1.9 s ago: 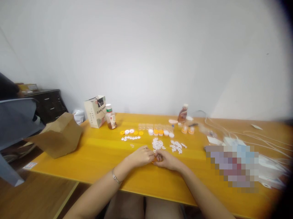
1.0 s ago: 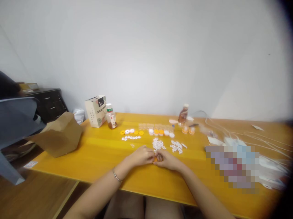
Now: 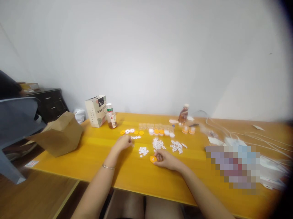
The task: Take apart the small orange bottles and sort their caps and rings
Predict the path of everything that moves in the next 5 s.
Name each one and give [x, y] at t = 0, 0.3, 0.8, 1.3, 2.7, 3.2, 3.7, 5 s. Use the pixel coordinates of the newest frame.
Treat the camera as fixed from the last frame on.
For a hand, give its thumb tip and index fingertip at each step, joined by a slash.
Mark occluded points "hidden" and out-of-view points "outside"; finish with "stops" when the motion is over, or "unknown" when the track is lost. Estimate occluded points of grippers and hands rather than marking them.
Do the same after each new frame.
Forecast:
orange round cap: [153, 159] [153, 159] [154, 155] [152, 147] hidden hidden hidden hidden
small white ring: hidden hidden [153, 160] [153, 160] [153, 160] [154, 163] [152, 165] [141, 155]
small orange bottle: [185, 130] [185, 130] [185, 130] [185, 130] hidden hidden hidden [156, 163]
small orange bottle: [192, 130] [192, 130] [192, 130] [192, 130] hidden hidden hidden [191, 141]
left hand: [130, 143]/[130, 144] [132, 145]/[131, 146] [151, 154]/[152, 154] [149, 147]/[150, 148] [150, 157]/[154, 152] [153, 164]/[156, 162] [152, 165]/[151, 164] [144, 150]/[144, 147]
right hand: [155, 163]/[156, 159] [155, 163]/[156, 159] [154, 159]/[156, 156] [155, 153]/[155, 149] unknown

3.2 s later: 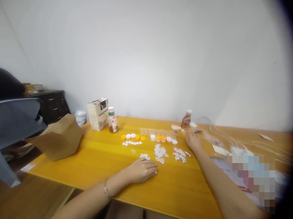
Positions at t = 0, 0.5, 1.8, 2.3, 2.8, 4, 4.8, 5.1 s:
small white ring: [156, 172] [154, 175] [143, 163] hidden hidden hidden hidden hidden
left hand: [155, 173]/[158, 171] [155, 175]/[153, 174] [146, 158]/[145, 154] [160, 183]/[152, 170] [161, 182]/[154, 171] [155, 180]/[155, 169] stops
right hand: [186, 136]/[187, 132] [192, 144]/[191, 141] [160, 174]/[157, 166] [154, 178]/[159, 170] [153, 173]/[160, 171] [157, 174]/[154, 164] stops

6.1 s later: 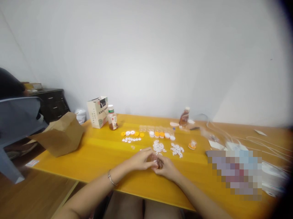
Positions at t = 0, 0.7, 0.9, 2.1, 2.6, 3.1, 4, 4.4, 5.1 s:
clear plastic cover: [153, 157] [137, 126] [137, 127] hidden hidden hidden hidden hidden hidden
small white plastic insert: [155, 162] [155, 163] [155, 162] [155, 162] [152, 151] [153, 149] stops
left hand: [157, 164]/[157, 160] [136, 127]/[137, 123] [137, 129]/[137, 124] [155, 162]/[154, 161] [153, 152]/[155, 149] [154, 152]/[153, 148] [154, 152]/[157, 150] [153, 153]/[154, 153] [154, 154]/[156, 151]
right hand: [155, 167]/[154, 163] [154, 167]/[155, 164] [154, 167]/[154, 164] [156, 168]/[155, 165] [152, 165]/[155, 163] [157, 151]/[156, 151] [156, 151]/[154, 151] [156, 152]/[153, 152] [155, 149]/[155, 151]

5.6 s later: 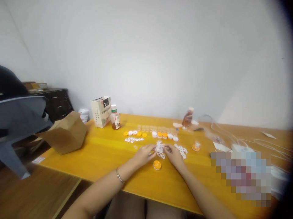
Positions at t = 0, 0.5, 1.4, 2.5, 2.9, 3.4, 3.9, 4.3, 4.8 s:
left hand: [156, 152]/[158, 149] [155, 152]/[159, 147] [155, 151]/[156, 152] [155, 151]/[157, 154] [155, 150]/[156, 154] [156, 150]/[156, 155] [157, 150]/[157, 153] stops
right hand: [164, 147]/[163, 148] [164, 148]/[163, 147] [160, 152]/[156, 152] [159, 149]/[158, 150] stops

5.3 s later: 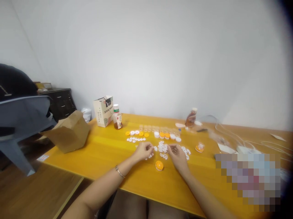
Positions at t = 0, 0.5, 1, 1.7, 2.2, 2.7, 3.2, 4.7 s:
small orange bottle: [159, 165] [159, 165] [159, 165] [159, 165] [159, 165] [159, 165] [159, 166] [150, 132]
left hand: [154, 148]/[154, 150] [154, 148]/[154, 151] [155, 149]/[155, 152] [161, 152]/[158, 156] [159, 152]/[158, 155] [159, 173]/[161, 162] [158, 174]/[159, 164] [157, 172]/[159, 164]
right hand: [166, 146]/[167, 147] [162, 150]/[162, 151] [163, 148]/[163, 147] [160, 154]/[159, 155] [182, 144]/[181, 146] [184, 149]/[185, 151] [162, 167]/[163, 161] [147, 134]/[149, 131]

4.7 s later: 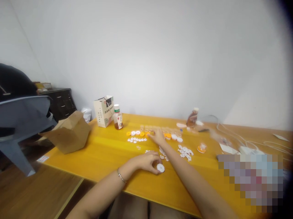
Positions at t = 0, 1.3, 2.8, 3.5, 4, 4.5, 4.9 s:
left hand: [160, 174]/[162, 166] [160, 165]/[160, 165] [160, 166]/[159, 165] [146, 151]/[146, 151] [145, 152]/[146, 153] [146, 153]/[146, 154] [155, 157]/[155, 157]
right hand: [149, 134]/[150, 132] [162, 170]/[163, 167] stops

